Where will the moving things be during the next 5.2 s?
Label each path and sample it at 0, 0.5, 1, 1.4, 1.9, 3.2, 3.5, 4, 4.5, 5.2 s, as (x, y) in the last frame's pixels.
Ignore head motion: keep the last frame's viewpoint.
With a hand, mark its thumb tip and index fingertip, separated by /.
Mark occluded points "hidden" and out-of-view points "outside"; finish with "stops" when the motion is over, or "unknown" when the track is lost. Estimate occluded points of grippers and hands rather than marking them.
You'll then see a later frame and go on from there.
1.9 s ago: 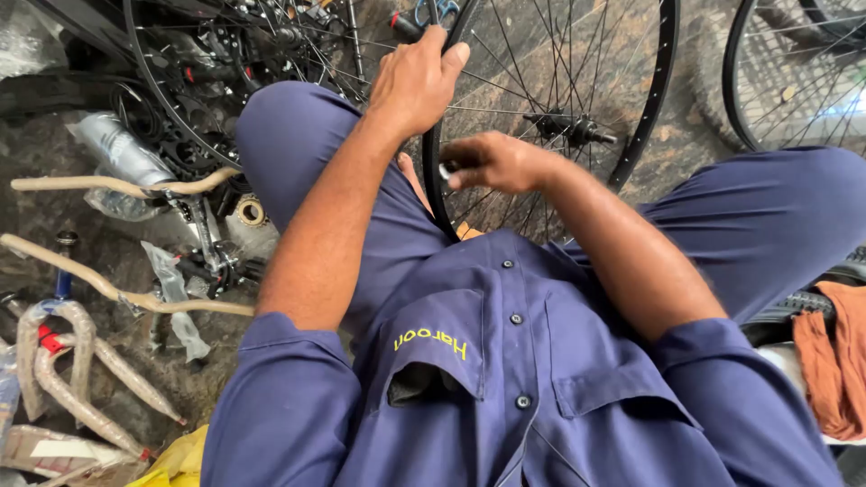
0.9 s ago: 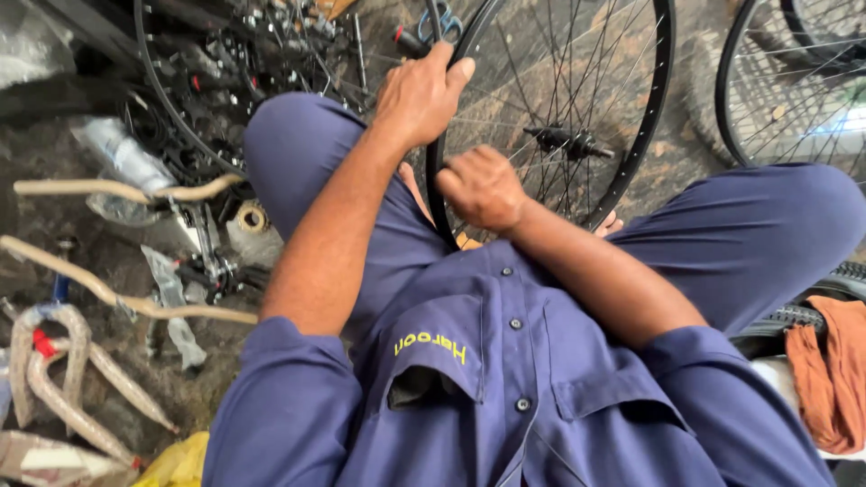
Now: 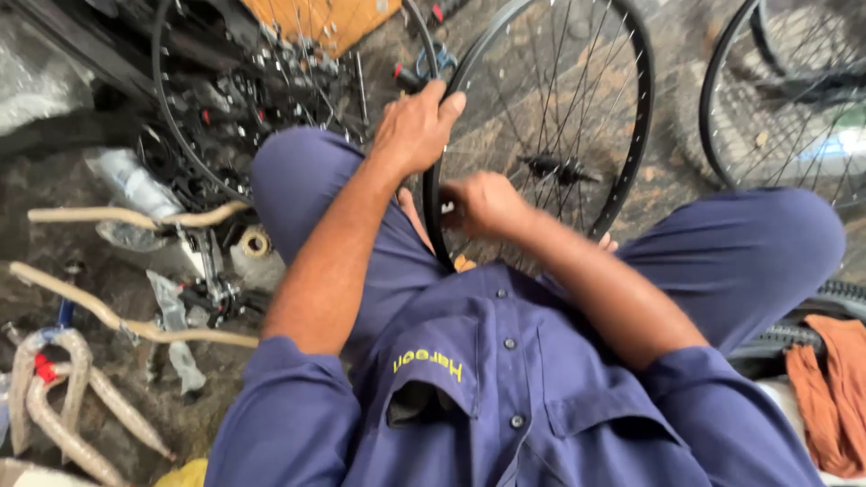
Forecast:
black spoked bicycle wheel: (544, 149) (544, 153) (545, 156) (543, 148) (544, 155) (531, 148) (524, 148) (530, 146) (531, 148) (547, 133)
small silver spoke wrench: (448, 208) (448, 207) (447, 205) (446, 203) (445, 211) (471, 132) (454, 177) (445, 182) (437, 186) (461, 116)
left hand: (459, 96)/(442, 97) (460, 96)/(443, 97) (462, 101)/(444, 99) (465, 88)/(450, 84) (456, 102)/(439, 105) (446, 98)/(432, 66) (429, 99)/(430, 79) (439, 91)/(433, 75) (445, 86)/(432, 70) (449, 151)/(436, 92)
right hand: (448, 223)/(445, 204) (450, 223)/(439, 199) (441, 213)/(447, 208) (448, 212)/(438, 185) (447, 225)/(447, 207) (479, 124)/(473, 120) (458, 196)/(462, 179) (430, 182)/(437, 178) (434, 189)/(437, 167) (455, 128)/(463, 107)

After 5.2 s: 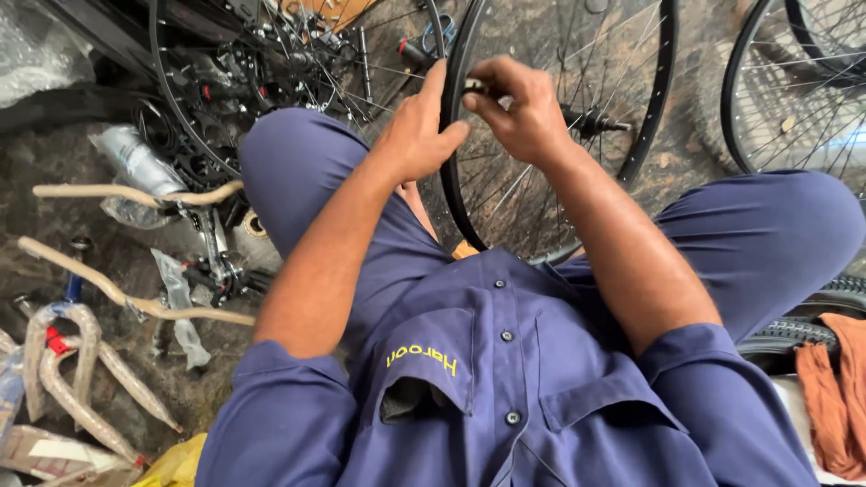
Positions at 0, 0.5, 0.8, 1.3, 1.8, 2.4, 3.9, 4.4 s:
black spoked bicycle wheel: (567, 108) (552, 124) (553, 122) (557, 126) (560, 126) (562, 123) (553, 132) (554, 128)
small silver spoke wrench: (475, 87) (465, 146) (454, 142) (462, 153) (459, 147) (458, 149) (458, 131) (458, 128)
left hand: (461, 125)/(449, 60) (462, 81)/(451, 64) (457, 79)/(447, 68) (467, 77)/(456, 52) (467, 76)/(453, 53) (470, 81)/(462, 41) (464, 75)/(454, 43) (467, 70)/(456, 37)
right hand: (468, 100)/(478, 77) (467, 161)/(474, 145) (455, 140)/(449, 126) (457, 169)/(460, 142) (451, 161)/(464, 139) (464, 155)/(454, 134) (459, 137)/(457, 117) (461, 127)/(461, 119)

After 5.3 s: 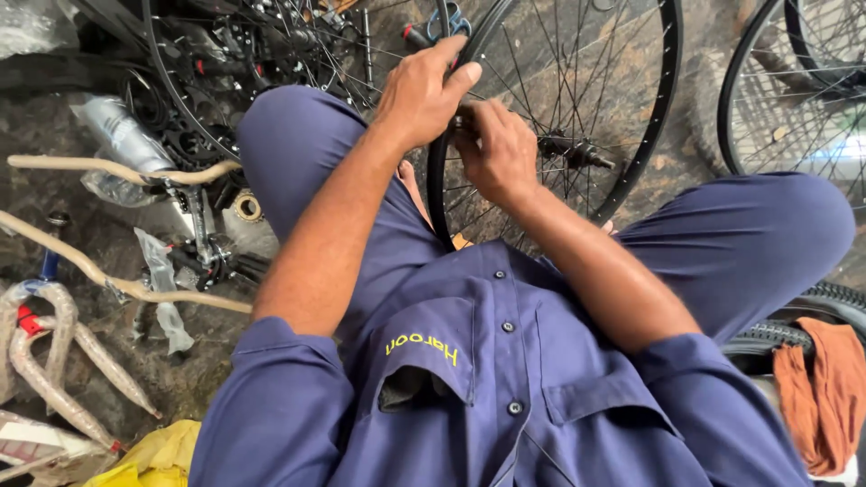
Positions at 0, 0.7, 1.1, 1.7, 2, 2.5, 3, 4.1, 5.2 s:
small silver spoke wrench: (459, 120) (475, 137) (457, 132) (457, 137) (464, 141) (454, 138) (488, 82) hidden (459, 129)
left hand: (473, 70)/(458, 36) (464, 88)/(454, 48) (467, 76)/(458, 49) (473, 73)/(460, 61) (473, 80)/(458, 63) (469, 78)/(454, 62) (474, 129)/(466, 81) (477, 70)/(462, 46) (471, 75)/(458, 53)
right hand: (461, 135)/(465, 113) (472, 140)/(477, 130) (455, 146)/(456, 108) (457, 149)/(447, 117) (450, 159)/(451, 134) (454, 152)/(445, 126) (492, 78)/(489, 79) (465, 124)/(468, 114) (465, 138)/(451, 118)

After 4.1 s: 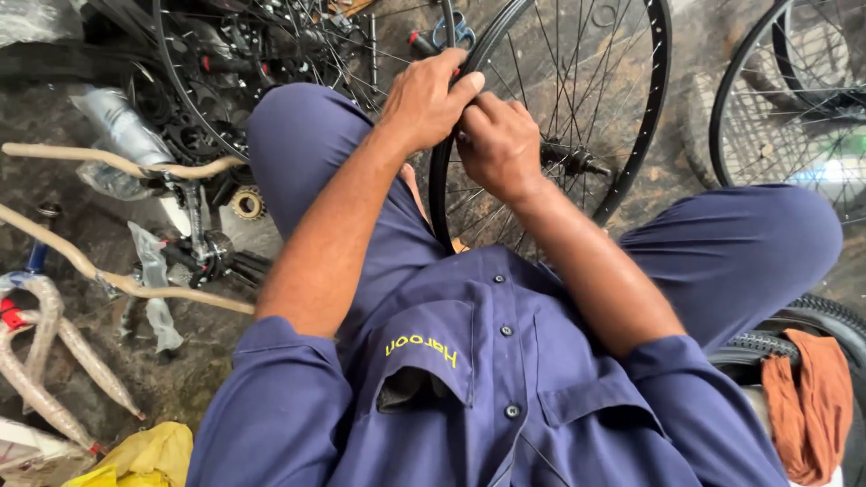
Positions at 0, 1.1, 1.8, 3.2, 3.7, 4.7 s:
small silver spoke wrench: hidden (458, 134) (513, 68) (465, 140) (458, 138) (462, 124)
left hand: (477, 76)/(462, 54) (471, 81)/(458, 60) (474, 109)/(474, 70) (474, 87)/(457, 77) (474, 85)/(454, 76) (464, 72)/(458, 59)
right hand: (464, 130)/(468, 119) (464, 143)/(450, 123) (526, 63)/(519, 60) (450, 154)/(456, 129) (457, 151)/(456, 122) (465, 141)/(470, 122)

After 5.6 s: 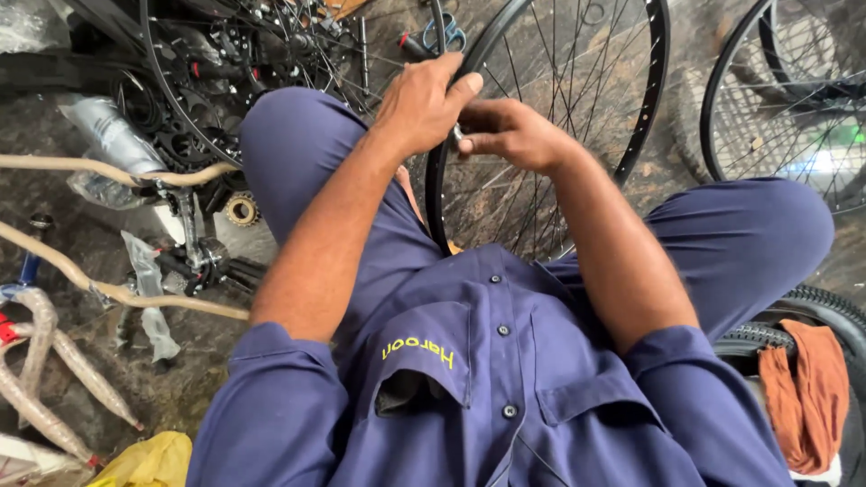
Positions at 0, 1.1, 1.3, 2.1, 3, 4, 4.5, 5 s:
small silver spoke wrench: (459, 134) (486, 103) (480, 95) (450, 140) (454, 150) (473, 134) (485, 125) (453, 132)
left hand: (474, 76)/(459, 74) (473, 113)/(470, 74) (469, 122)/(468, 70) (468, 63)/(455, 29) (478, 76)/(467, 44) (475, 119)/(462, 75) (460, 67)/(452, 41) (467, 67)/(461, 35)
right hand: (463, 146)/(447, 115) (484, 102)/(492, 90) (484, 95)/(484, 88) (451, 161)/(448, 125) (452, 168)/(463, 141) (471, 126)/(476, 118) (488, 128)/(491, 117) (450, 148)/(454, 112)

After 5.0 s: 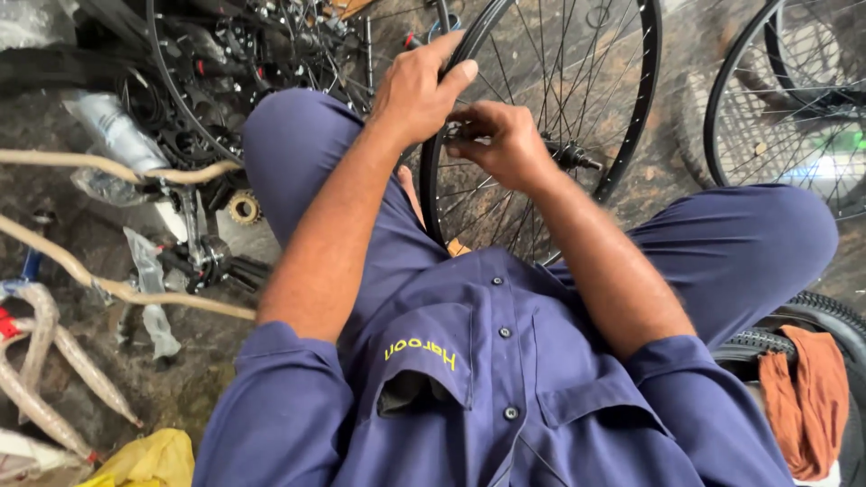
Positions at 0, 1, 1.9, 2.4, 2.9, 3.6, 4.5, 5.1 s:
black spoked bicycle wheel: (545, 134) (551, 130) (546, 136) (551, 139) (577, 129) (554, 134) stops
small silver spoke wrench: (455, 131) (455, 149) (452, 154) (452, 157) (455, 146) (461, 129) (457, 133) (462, 139)
left hand: (469, 66)/(462, 33) (477, 79)/(458, 62) (477, 72)/(457, 52) (478, 81)/(456, 78) (477, 154)/(473, 93) (477, 73)/(462, 43) (475, 78)/(458, 64) (475, 78)/(456, 75)
right hand: (451, 147)/(455, 111) (459, 155)/(448, 139) (449, 167)/(457, 137) (448, 164)/(450, 138) (481, 107)/(482, 84) (468, 141)/(472, 121) (459, 146)/(445, 120) (456, 158)/(449, 131)

